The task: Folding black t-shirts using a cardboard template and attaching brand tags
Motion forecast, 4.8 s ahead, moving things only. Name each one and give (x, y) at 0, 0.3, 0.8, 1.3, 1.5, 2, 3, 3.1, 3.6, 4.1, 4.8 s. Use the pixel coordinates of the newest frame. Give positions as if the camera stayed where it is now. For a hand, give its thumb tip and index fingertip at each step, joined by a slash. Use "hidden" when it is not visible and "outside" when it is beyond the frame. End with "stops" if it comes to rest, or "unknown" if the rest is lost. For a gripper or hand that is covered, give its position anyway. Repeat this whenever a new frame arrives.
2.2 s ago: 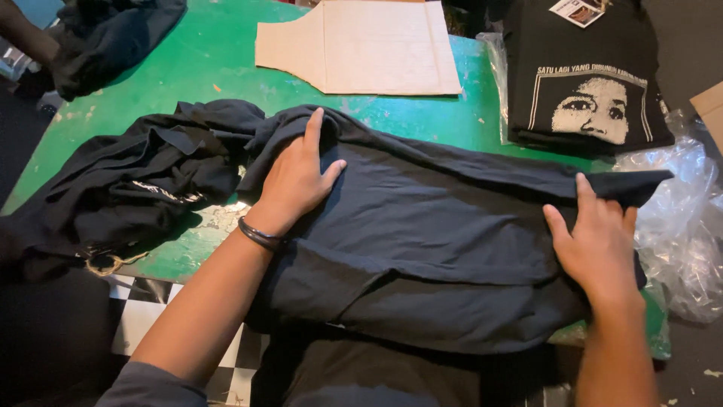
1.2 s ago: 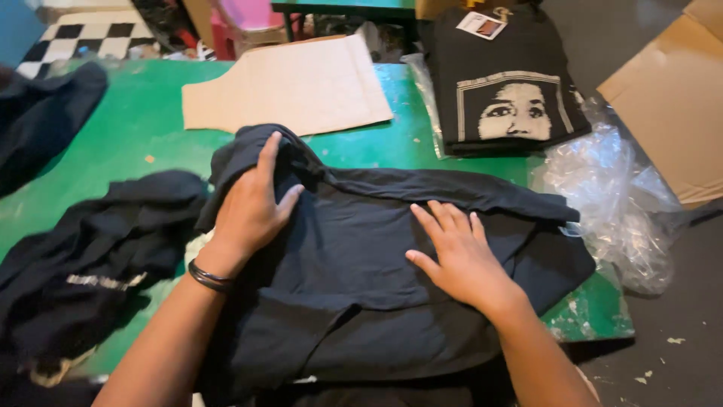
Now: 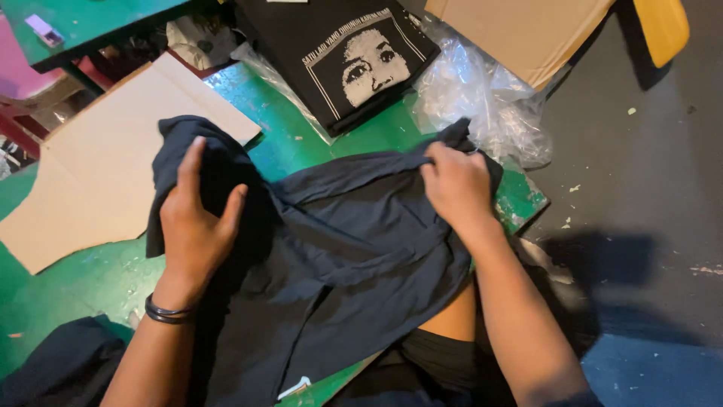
black t-shirt: (328, 254) (332, 211) (329, 201) (337, 201) (335, 208) (353, 213) (347, 211) (351, 220) (353, 230) (355, 223) (341, 231)
left hand: (246, 189)/(201, 134) (245, 164)/(191, 85) (338, 256)/(337, 233) (322, 278)/(306, 275) (308, 299)/(297, 290) (332, 207)/(330, 188) (331, 180)/(332, 125) (347, 196)/(356, 147) (356, 204)/(351, 187) (334, 161)/(328, 109) (306, 179)/(292, 129)
right hand: (423, 169)/(428, 159) (486, 145)/(499, 127) (430, 241)/(433, 220) (484, 263)/(485, 257) (511, 267)/(519, 265) (524, 327)/(531, 328) (434, 165)/(447, 137) (434, 162)/(441, 147) (422, 159)/(428, 154) (414, 174)/(430, 140) (383, 175)/(386, 132)

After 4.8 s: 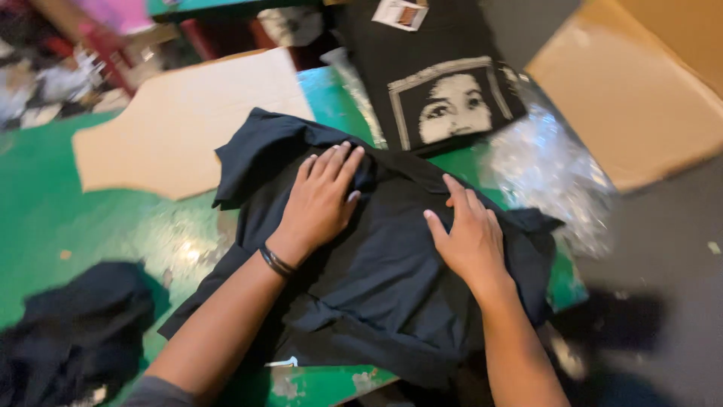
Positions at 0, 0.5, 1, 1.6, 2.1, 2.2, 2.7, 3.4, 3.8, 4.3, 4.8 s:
black t-shirt: (373, 260) (338, 295) (319, 293) (312, 295) (285, 226) (289, 222) (318, 234) (339, 239) (347, 202) (331, 204) (316, 232)
cardboard folding template: (186, 127) (186, 127) (196, 114) (144, 128) stops
left hand: (356, 200)/(360, 151) (301, 246)/(288, 211) (239, 190)/(214, 164) (210, 238)/(204, 215) (194, 177)/(155, 134) (238, 220)/(206, 175) (259, 276)/(241, 227) (340, 136)/(343, 120) (355, 111)/(341, 58) (324, 283)/(311, 238) (266, 377)/(239, 389)
right hand: (430, 219)/(446, 179) (362, 240)/(360, 186) (360, 228)/(360, 214) (363, 217)/(363, 209) (312, 173)/(303, 128) (324, 204)/(315, 159) (430, 181)/(434, 162) (465, 141)/(462, 132) (426, 81)/(458, 34) (395, 264)/(395, 224) (404, 266)/(399, 227)

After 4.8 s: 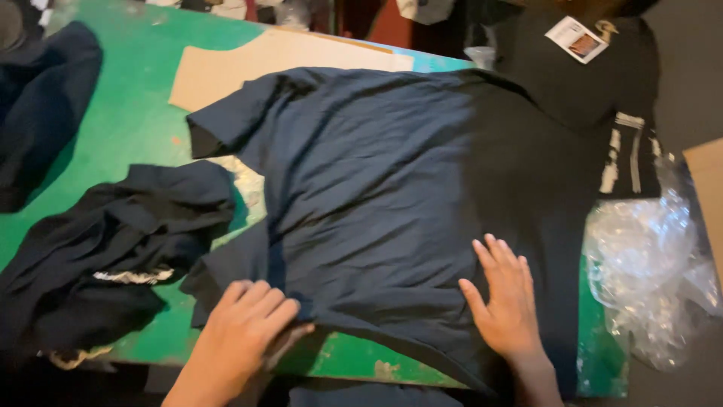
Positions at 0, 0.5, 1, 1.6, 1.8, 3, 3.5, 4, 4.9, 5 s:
black t-shirt: (401, 215) (398, 208) (408, 208) (417, 201) (414, 193) (411, 181) (419, 184) (420, 184) (430, 172) (430, 171)
left hand: (311, 323)/(286, 323) (287, 329)/(259, 308) (288, 331)/(246, 326) (248, 101)/(247, 90) (261, 67)/(253, 30) unknown
right hand: (464, 283)/(475, 245) (441, 262)/(458, 230) (355, 200)/(357, 144) (323, 214)/(322, 178) (321, 214)/(319, 173) (322, 213)/(321, 174) (320, 211)/(320, 174) (322, 213)/(320, 176) (351, 100)/(356, 73) (353, 99)/(361, 67)

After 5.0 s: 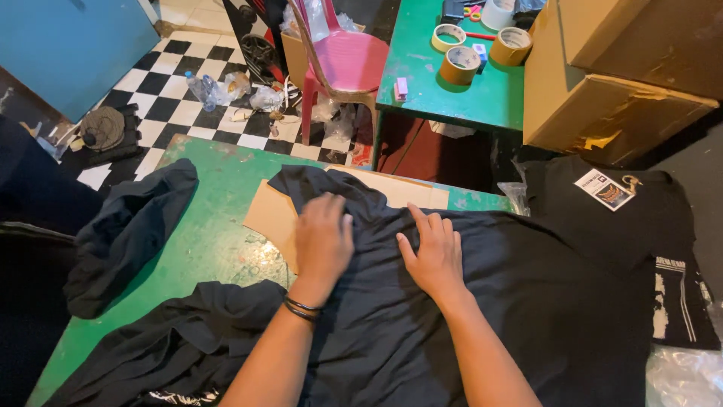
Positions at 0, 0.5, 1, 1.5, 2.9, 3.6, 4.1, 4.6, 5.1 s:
black t-shirt: (474, 311) (479, 305) (473, 302) (458, 313) (413, 313) (448, 330) (456, 340) (460, 350) (457, 325)
left hand: (350, 221)/(344, 201) (338, 219)/(328, 205) (340, 214)/(325, 185) (322, 209)/(314, 182) (297, 196)/(296, 191) (336, 224)/(320, 194) (440, 263)/(441, 221) (444, 282)/(450, 253) (601, 269)/(594, 264)
right hand: (400, 237)/(408, 211) (397, 231)/(402, 218) (377, 220)/(386, 206) (377, 215)/(386, 209) (370, 190)/(373, 180) (420, 257)/(424, 222) (468, 368)/(479, 313) outside/(571, 395) outside

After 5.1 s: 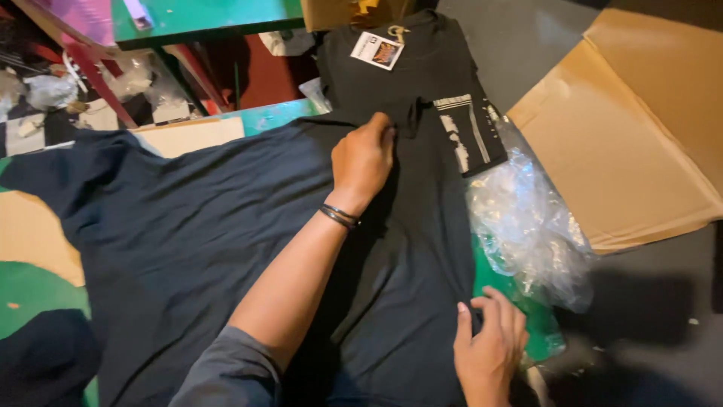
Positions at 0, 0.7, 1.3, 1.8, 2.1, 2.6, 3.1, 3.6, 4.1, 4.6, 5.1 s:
black t-shirt: (288, 249) (312, 252) (311, 277) (290, 313) (270, 321) (258, 321) (267, 316) (263, 313) (238, 332) (235, 312) (199, 339)
left hand: (391, 133)/(385, 131) (381, 177)/(389, 131) outside/(247, 393) outside outside outside outside outside outside outside outside
right hand: (461, 307)/(473, 302) (481, 298)/(511, 278) (435, 393)/(425, 339) outside/(303, 400) outside/(261, 378) (124, 273)/(114, 267) (145, 238)/(167, 239) (139, 237)/(122, 240) (122, 241)/(99, 244) (114, 287)/(102, 278) (50, 329)/(54, 321)

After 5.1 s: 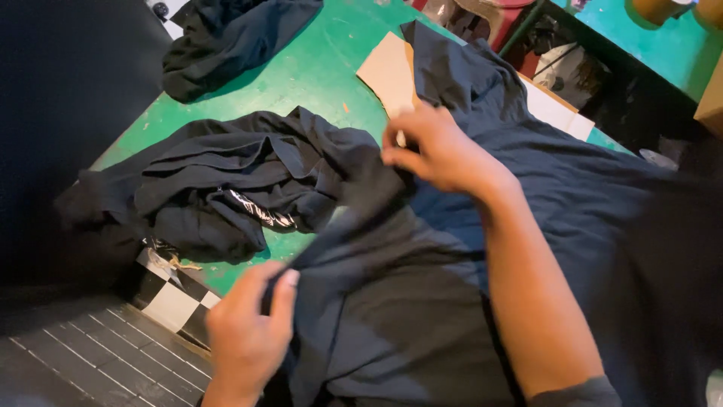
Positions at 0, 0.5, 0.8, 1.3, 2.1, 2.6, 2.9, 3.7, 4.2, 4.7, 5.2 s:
black t-shirt: (480, 271) (487, 277) (502, 277) (501, 240) (506, 229) (494, 235) (509, 247) (503, 255) (534, 279) (537, 272) (537, 266)
left hand: (291, 277)/(284, 267) (385, 222)/(372, 198) (461, 115)/(447, 99) (434, 54)/(418, 46) (454, 68)/(440, 33) (482, 75)/(478, 37) (487, 88)/(487, 53) (532, 128)/(535, 84) (570, 173)/(592, 118) outside outside
right hand: (383, 155)/(390, 153) (452, 97)/(461, 78) (498, 117)/(519, 88) (494, 67)/(506, 67) (507, 63)/(537, 30) (499, 83)/(524, 61) (560, 124)/(574, 101) (567, 220)/(606, 186) (630, 395)/(680, 364) (699, 387)/(721, 398) outside

